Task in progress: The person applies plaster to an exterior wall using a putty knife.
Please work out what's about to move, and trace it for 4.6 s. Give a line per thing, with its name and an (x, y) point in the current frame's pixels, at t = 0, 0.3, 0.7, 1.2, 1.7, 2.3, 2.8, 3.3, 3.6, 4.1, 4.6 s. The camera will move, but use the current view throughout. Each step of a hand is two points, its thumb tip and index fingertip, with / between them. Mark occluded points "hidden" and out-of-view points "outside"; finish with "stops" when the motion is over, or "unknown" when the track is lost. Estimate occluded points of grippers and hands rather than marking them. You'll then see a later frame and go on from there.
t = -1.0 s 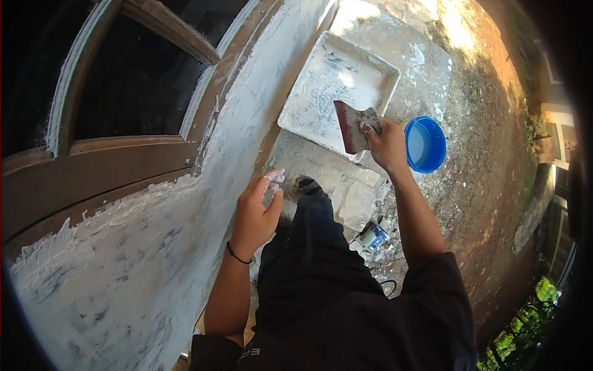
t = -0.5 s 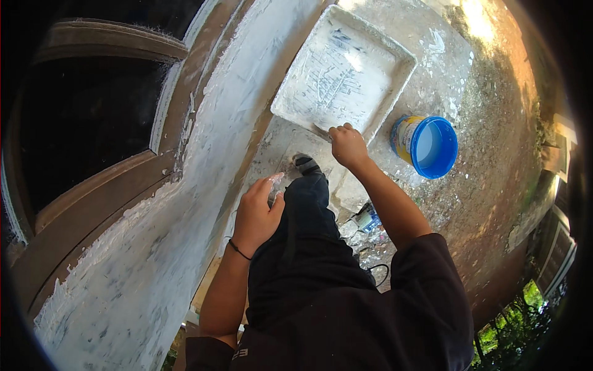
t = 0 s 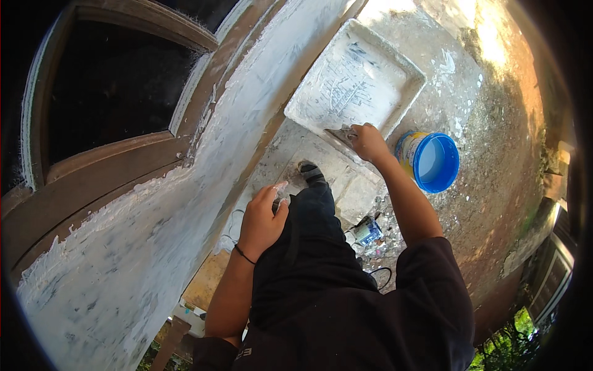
wide putty knife with red-edged blade: (345, 135) (363, 137) (308, 143) hidden hidden hidden hidden hidden hidden hidden hidden
left hand: (284, 200)/(286, 184) (285, 204)/(286, 189) (246, 234)/(246, 211) unknown
right hand: (355, 138)/(354, 134) (373, 137)/(374, 131) (342, 150)/(322, 123) unknown

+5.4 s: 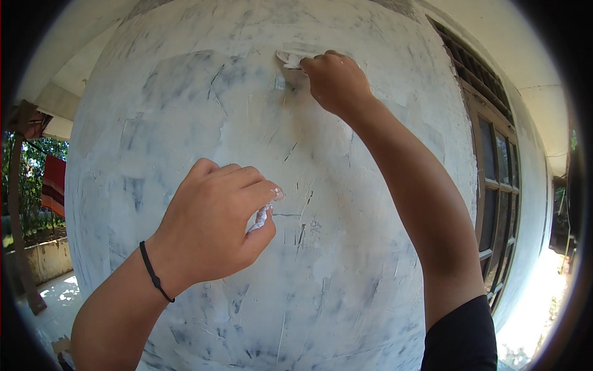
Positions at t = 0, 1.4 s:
wide putty knife with red-edged blade: (294, 60) (325, 21)
left hand: (253, 216)/(271, 203) (175, 222)/(194, 198)
right hand: (316, 77)/(314, 78) (345, 0)/outside

